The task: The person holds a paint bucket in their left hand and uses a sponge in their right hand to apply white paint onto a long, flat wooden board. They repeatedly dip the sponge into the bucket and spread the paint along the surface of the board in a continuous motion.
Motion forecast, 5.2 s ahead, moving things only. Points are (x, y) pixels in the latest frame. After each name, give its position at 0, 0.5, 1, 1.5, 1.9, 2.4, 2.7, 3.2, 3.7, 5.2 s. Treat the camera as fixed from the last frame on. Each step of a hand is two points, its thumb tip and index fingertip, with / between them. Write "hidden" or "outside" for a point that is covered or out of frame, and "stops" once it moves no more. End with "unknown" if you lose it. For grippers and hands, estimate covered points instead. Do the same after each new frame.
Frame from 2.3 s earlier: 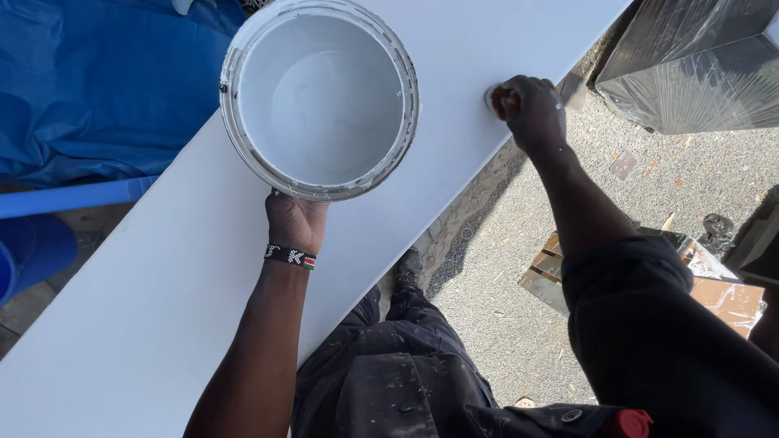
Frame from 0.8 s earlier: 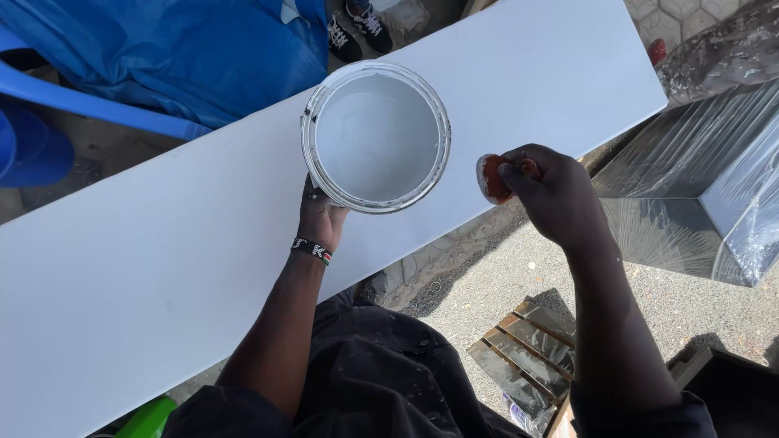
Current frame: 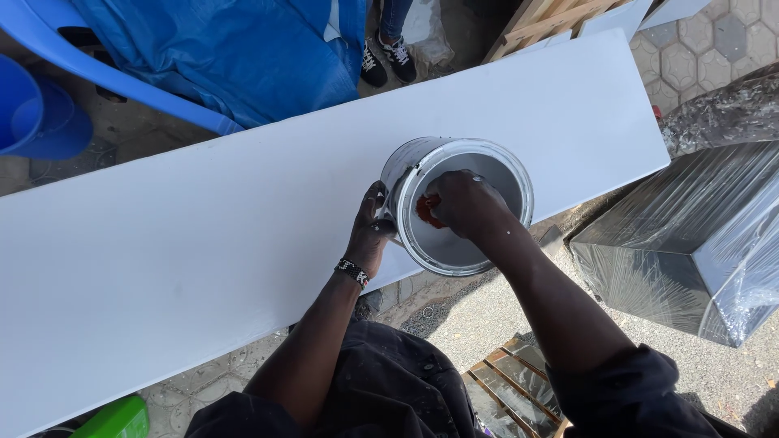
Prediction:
open paint bucket: (458, 204) (459, 201) (458, 197) (414, 159) (368, 113) (371, 98) (375, 95) (385, 96) (381, 90) (397, 112)
orange paint-soaked sponge: (430, 209) (465, 218) (464, 218) (531, 184) (447, 195) (412, 212) (448, 197) (452, 196) (423, 192) (497, 183)
left hand: (399, 228)/(386, 181) (398, 226)/(387, 181) (400, 215)/(387, 173) (365, 196)/(352, 162) (339, 163)/(319, 135) (341, 146)/(326, 123) (346, 140)/(336, 115) (352, 140)/(341, 113) (346, 135)/(339, 111) (354, 175)/(338, 141)
right hand: (433, 209)/(429, 192) (466, 210)/(456, 198) (470, 208)/(454, 211) (550, 185)/(537, 185) (446, 191)/(447, 190) (410, 218)/(411, 213) (450, 197)/(453, 201) (455, 194)/(457, 198) (420, 191)/(422, 191) (505, 173)/(500, 172)

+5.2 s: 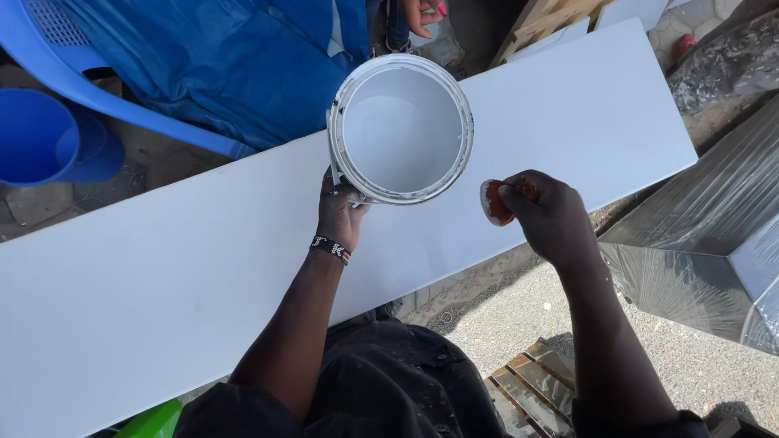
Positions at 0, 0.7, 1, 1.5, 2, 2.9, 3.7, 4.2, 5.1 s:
open paint bucket: (400, 129) (451, 204) (448, 204) (443, 193) (445, 192) (372, 151) (354, 98) (353, 80) (352, 81)
orange paint-soaked sponge: (499, 201) (419, 218) (417, 217) (446, 205) (452, 222) (494, 173) (413, 188) (384, 200) (383, 188)
left hand: (361, 194)/(344, 161) (385, 241)/(370, 194) (386, 237)/(371, 190) (383, 228)/(369, 182) (387, 222)/(370, 180) (336, 190)/(318, 161) (333, 149)/(317, 128) (332, 135)/(321, 116) (332, 124)/(327, 108)
right hand: (507, 191)/(503, 190) (427, 218)/(421, 203) (421, 218)/(418, 206) (450, 196)/(438, 188) (446, 209)/(439, 216) (509, 177)/(495, 172) (412, 195)/(415, 188) (382, 205)/(381, 198) (381, 196)/(383, 192)

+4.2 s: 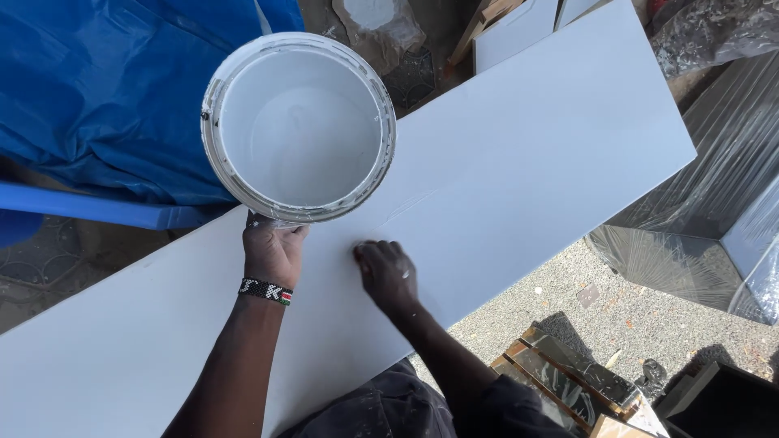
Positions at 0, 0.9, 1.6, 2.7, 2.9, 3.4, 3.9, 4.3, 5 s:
open paint bucket: (298, 128) (298, 134) (301, 138) (387, 224) (412, 254) (447, 328) stops
orange paint-soaked sponge: (362, 253) (358, 238) (360, 230) (528, 370) (455, 414) (416, 359) (450, 404) (472, 400) (431, 363)
left hand: (285, 204)/(267, 178) (282, 197)/(271, 172) (275, 193)/(264, 167) (349, 299)/(319, 257) (363, 321)/(334, 274) (382, 382)/(353, 320) (383, 379)/(356, 315) (384, 374)/(364, 322) (384, 379)/(364, 327)
right hand: (360, 260)/(358, 252) (357, 248)/(359, 242) (361, 237)/(361, 231) (534, 374)/(513, 335) outside/(440, 383) (418, 366)/(409, 334) (457, 405)/(442, 378) (473, 403)/(452, 380) (431, 369)/(425, 340)

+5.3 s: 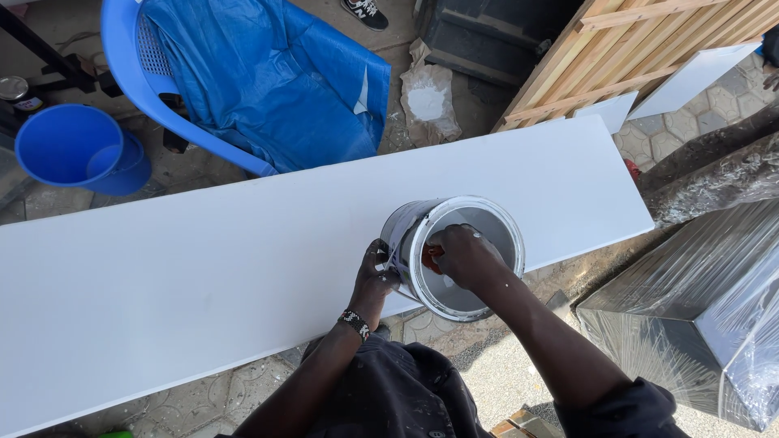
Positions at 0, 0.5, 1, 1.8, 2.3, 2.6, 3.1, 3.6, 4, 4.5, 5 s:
open paint bucket: (455, 257) (451, 252) (443, 240) (429, 224) (370, 157) (364, 121) (356, 113) (354, 97) (364, 88) (355, 84) (359, 81)
orange paint-soaked sponge: (432, 257) (439, 257) (453, 259) (475, 237) (464, 192) (438, 185) (376, 208) (373, 207) (355, 207) (368, 201) (380, 190)
left hand: (397, 277)/(390, 242) (395, 275)/(388, 240) (397, 264)/(389, 234) (381, 260)/(379, 237) (342, 197)/(325, 172) (340, 166)/(325, 149) (338, 161)/(326, 149) (339, 147)/(334, 141) (348, 130)/(346, 129) (343, 132)/(341, 132) (343, 120)/(343, 120)
right hand: (433, 258)/(429, 246) (443, 248)/(437, 243) (458, 254)/(446, 246) (485, 222)/(463, 225) (475, 193)/(470, 193) (440, 183)/(442, 186) (376, 211)/(377, 208) (372, 215)/(372, 208) (354, 216)/(357, 209) (366, 211)/(367, 202) (381, 200)/(380, 192)

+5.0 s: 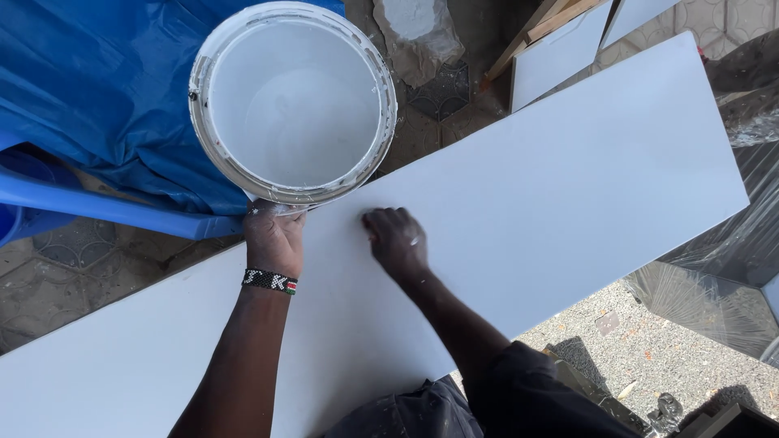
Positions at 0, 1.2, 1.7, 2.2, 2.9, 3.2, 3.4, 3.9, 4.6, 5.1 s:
open paint bucket: (292, 103) (297, 115) (248, 141) (235, 199) (289, 375) (271, 421) outside outside outside outside
orange paint-soaked sponge: (368, 221) (541, 92) (366, 176) (387, 282) outside outside outside outside outside outside
left hand: (284, 184)/(283, 180) (292, 182)/(281, 158) (233, 206)/(224, 181) (239, 280)/(216, 251) outside/(243, 396) outside/(215, 433) outside outside outside outside
right hand: (371, 235)/(368, 224) (545, 90)/(550, 82) (362, 165)/(367, 176) (400, 290)/(392, 268) outside outside outside outside outside outside

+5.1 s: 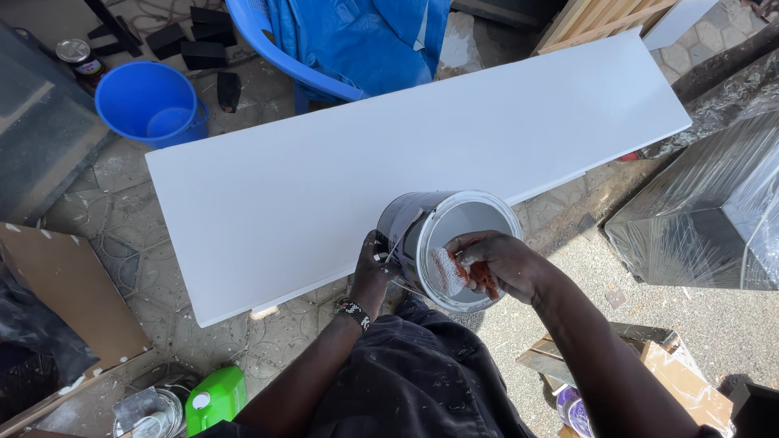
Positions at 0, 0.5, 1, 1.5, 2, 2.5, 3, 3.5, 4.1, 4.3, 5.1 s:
open paint bucket: (452, 249) (454, 257) (454, 262) (455, 258) (439, 243) (367, 202) (355, 186) (378, 155) (384, 140) (386, 139) (386, 125)
orange paint-soaked sponge: (459, 270) (439, 258) (449, 266) (465, 281) (516, 259) (490, 228) (469, 213) (458, 214) (391, 231) (466, 206) (408, 215)
left hand: (406, 264)/(384, 223) (406, 274)/(386, 230) (408, 276)/(390, 233) (417, 270)/(393, 232) (394, 278)/(390, 247) (356, 243)/(334, 225) (342, 231)/(329, 220) (362, 194)/(357, 185) (367, 178)/(370, 169) (370, 174)/(372, 163) (375, 164)/(374, 154)
right hand: (462, 262)/(448, 254) (439, 262)/(437, 251) (452, 258)/(446, 254) (472, 271)/(459, 269) (528, 243)/(501, 246) (502, 231)/(490, 232) (478, 217)/(473, 217) (459, 214)/(458, 214) (389, 237)/(389, 233) (465, 210)/(466, 206) (409, 220)/(409, 217)

